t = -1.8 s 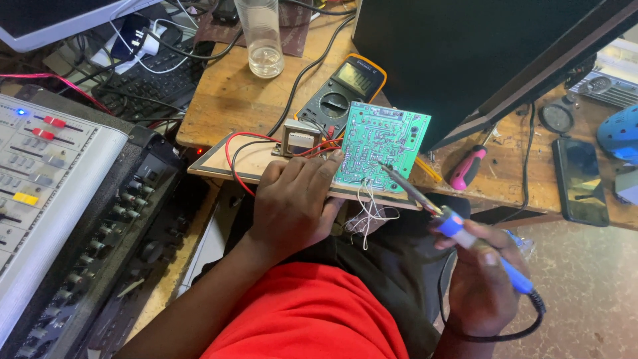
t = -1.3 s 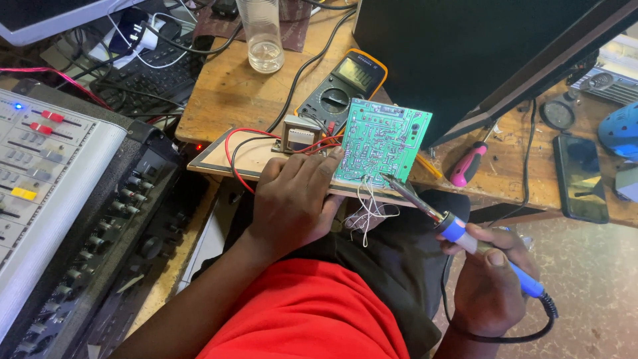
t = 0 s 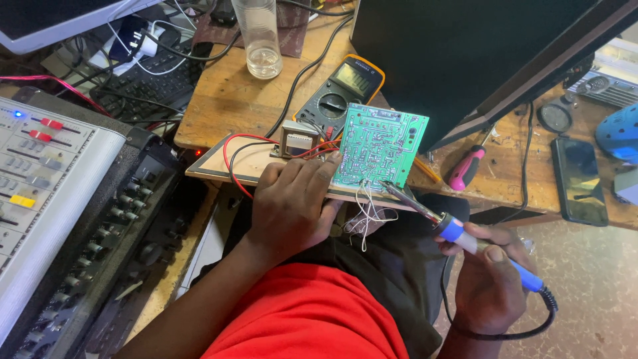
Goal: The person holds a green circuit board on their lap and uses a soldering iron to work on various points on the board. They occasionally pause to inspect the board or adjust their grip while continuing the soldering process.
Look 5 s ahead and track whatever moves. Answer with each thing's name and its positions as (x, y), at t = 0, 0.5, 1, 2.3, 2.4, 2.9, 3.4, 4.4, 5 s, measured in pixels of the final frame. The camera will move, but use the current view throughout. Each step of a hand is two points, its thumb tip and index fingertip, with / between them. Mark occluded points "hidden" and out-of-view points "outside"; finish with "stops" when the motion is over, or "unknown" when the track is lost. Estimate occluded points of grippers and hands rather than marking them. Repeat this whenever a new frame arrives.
blue-handled soldering iron: (465, 240) (466, 239) (465, 242) (507, 238) (512, 245) (488, 235) (485, 216) (482, 223) (482, 227)
right hand: (493, 257)/(473, 233) (492, 256)/(475, 233) (490, 256)/(470, 231) (545, 253)/(537, 239) (541, 256)/(524, 242) (519, 239)/(498, 232) (515, 215)/(493, 213) (510, 223)/(485, 213) (508, 230)/(485, 217)

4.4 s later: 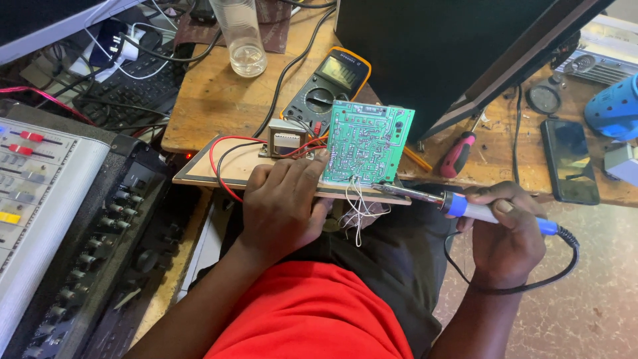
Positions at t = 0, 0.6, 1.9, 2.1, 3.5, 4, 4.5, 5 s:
blue-handled soldering iron: (473, 210) (473, 215) (470, 214) (472, 214) (466, 217) (466, 218) stops
right hand: (499, 209)/(475, 201) (498, 217)/(475, 205) (496, 215)/(474, 205) (498, 216)/(476, 206) (492, 220)/(471, 209) (493, 226)/(475, 216) (497, 227)/(477, 217) (483, 235)/(470, 224)

